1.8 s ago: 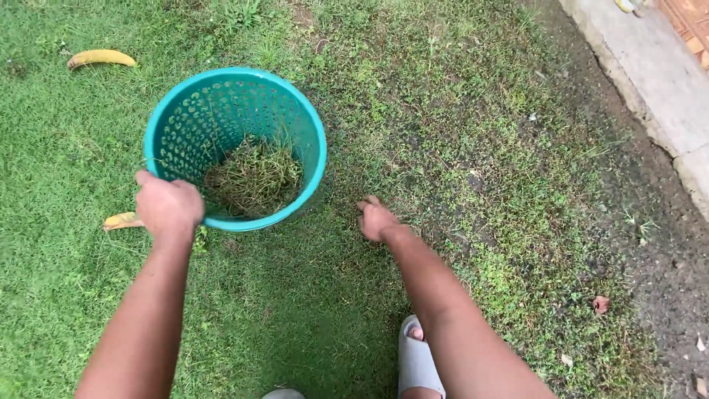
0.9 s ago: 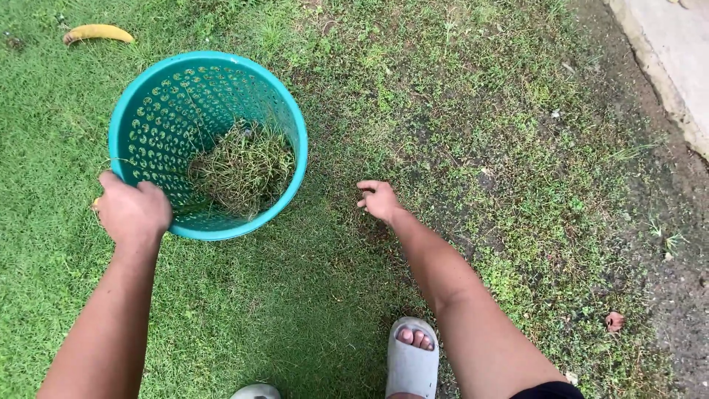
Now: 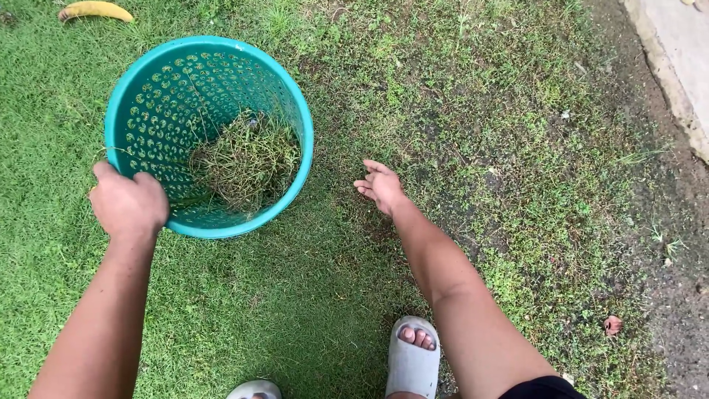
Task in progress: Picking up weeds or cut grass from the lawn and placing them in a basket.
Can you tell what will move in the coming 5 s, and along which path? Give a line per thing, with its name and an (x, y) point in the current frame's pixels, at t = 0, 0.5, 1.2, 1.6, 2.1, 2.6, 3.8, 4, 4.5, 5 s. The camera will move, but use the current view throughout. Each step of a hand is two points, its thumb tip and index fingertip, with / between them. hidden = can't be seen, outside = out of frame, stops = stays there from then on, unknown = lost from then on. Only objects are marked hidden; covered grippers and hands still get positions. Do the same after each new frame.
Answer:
right hand: (371, 178)/(366, 160) (389, 158)/(388, 150) (407, 154)/(400, 157) (383, 146)/(384, 152) (381, 158)/(381, 159) (378, 166)/(376, 166) (312, 142)/(297, 134) (357, 110)/(349, 108) (361, 179)/(379, 164) (381, 160)/(385, 165)

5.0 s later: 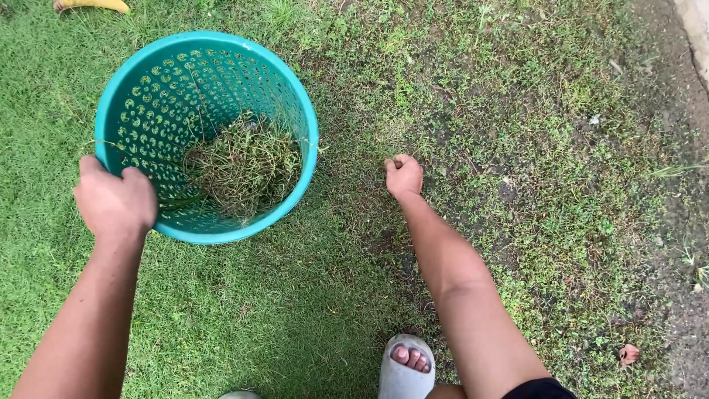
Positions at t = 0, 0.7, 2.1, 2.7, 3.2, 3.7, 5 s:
small tuft of weeds: hidden (387, 161) (418, 125) hidden hidden hidden hidden
small tuft of weeds: hidden hidden hidden hidden hidden (393, 167) (401, 147)
left hand: (126, 173)/(115, 174) (127, 174)/(114, 174) (128, 175)/(108, 174) (141, 175)/(118, 175) (135, 173)/(117, 173) stops
right hand: (386, 161)/(390, 165) (378, 161)/(385, 161) (404, 123)/(403, 123) (368, 123)/(375, 108) (373, 181)/(381, 166) (382, 168)/(387, 170) (391, 144)/(387, 147)

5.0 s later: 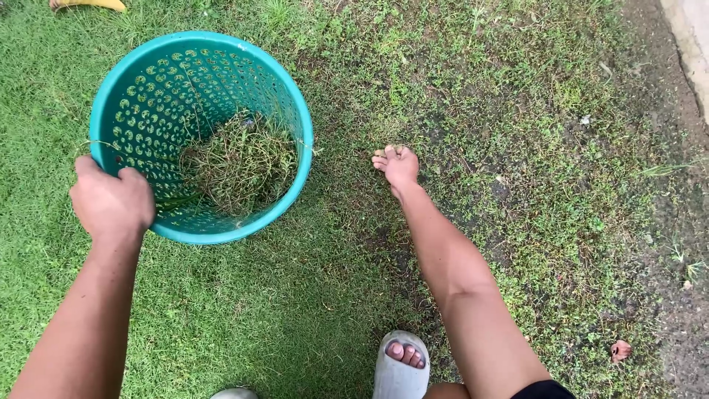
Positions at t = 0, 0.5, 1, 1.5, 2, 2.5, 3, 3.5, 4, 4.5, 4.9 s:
small tuft of weeds: (398, 149) (399, 165) (416, 94) hidden hidden hidden hidden hidden hidden hidden hidden
thin sprig of grass: hidden hidden hidden hidden hidden hidden (411, 155) (423, 100) hidden hidden hidden
right hand: (388, 146)/(384, 148) (389, 162)/(387, 165) (409, 97)/(402, 96) (351, 109)/(349, 85) (369, 180)/(378, 168) (378, 168)/(381, 171) (403, 150)/(400, 153) (416, 107)/(412, 107) (328, 123)/(330, 105) (359, 191)/(365, 177) (352, 191)/(359, 179)

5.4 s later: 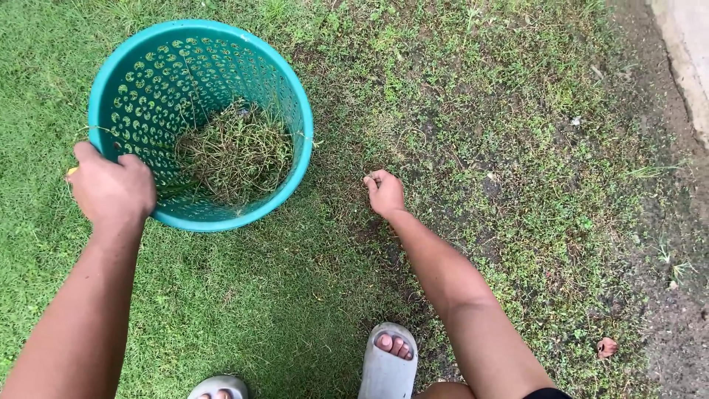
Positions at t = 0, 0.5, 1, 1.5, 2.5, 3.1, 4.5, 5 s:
teal perforated plastic basket: (202, 125) (201, 126) (198, 124) (197, 123) (197, 127) (197, 126) (187, 124) hidden
pinch of green grass: hidden (369, 197) (372, 200) (353, 183) (286, 119) hidden hidden hidden
right hand: (365, 178)/(368, 180) (367, 189)/(368, 195) (369, 194)/(370, 196) (378, 198)/(373, 198) (300, 128)/(295, 115) (341, 195)/(350, 173) (360, 192)/(359, 194) (350, 197)/(356, 200)

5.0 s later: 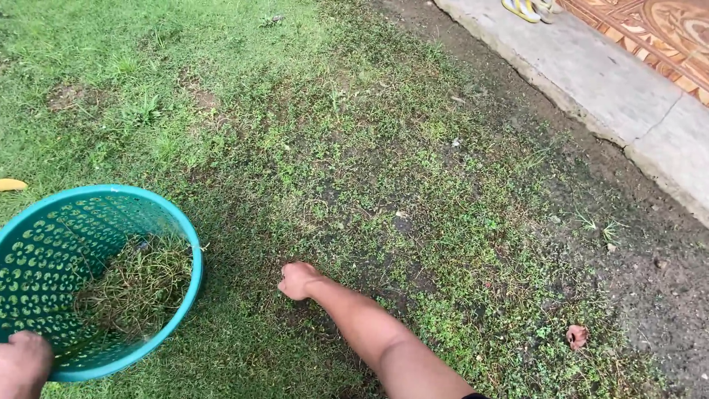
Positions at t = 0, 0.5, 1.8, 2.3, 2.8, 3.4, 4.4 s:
right hand: (281, 284)/(290, 284) (257, 311)/(264, 316) (283, 329)/(285, 328) (287, 312)/(282, 311) (305, 316)/(300, 324) (304, 324)/(304, 335) (303, 317)/(300, 322)

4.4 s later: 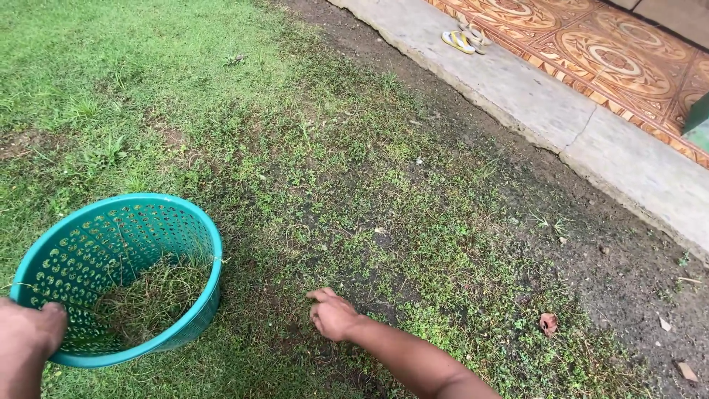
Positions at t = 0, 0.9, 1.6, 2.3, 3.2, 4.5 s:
teal perforated plastic basket: (119, 282) (117, 286) (124, 284) (131, 276) (142, 264) (145, 239)
small clump of grass clippings: hidden hidden hidden (295, 289) (171, 237) hidden
left hand: (50, 307)/(22, 317) (51, 311)/(16, 323) (62, 307)/(34, 321) (65, 305)/(17, 312) (67, 292)/(50, 298) (68, 275)/(51, 276)
right hand: (320, 319)/(317, 324) (325, 310)/(326, 317) (320, 312)/(322, 317) (297, 284)/(289, 285) (178, 250)/(197, 192) (319, 225)/(319, 224)

